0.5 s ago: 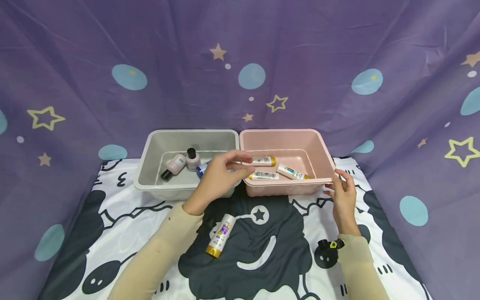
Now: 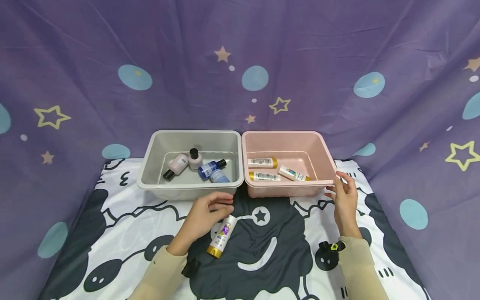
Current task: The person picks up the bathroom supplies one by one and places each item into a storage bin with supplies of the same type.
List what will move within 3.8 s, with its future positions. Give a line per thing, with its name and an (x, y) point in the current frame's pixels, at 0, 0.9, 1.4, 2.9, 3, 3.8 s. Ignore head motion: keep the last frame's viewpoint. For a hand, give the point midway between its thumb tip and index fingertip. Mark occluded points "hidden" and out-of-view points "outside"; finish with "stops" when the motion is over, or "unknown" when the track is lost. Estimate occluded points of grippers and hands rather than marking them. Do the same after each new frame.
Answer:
white tube with gold cap and purple label: (222, 237) (222, 236) (225, 236) (243, 209) (246, 201) (280, 143)
left hand: (228, 203) (218, 226) (221, 229) (238, 200) (241, 193) (275, 136)

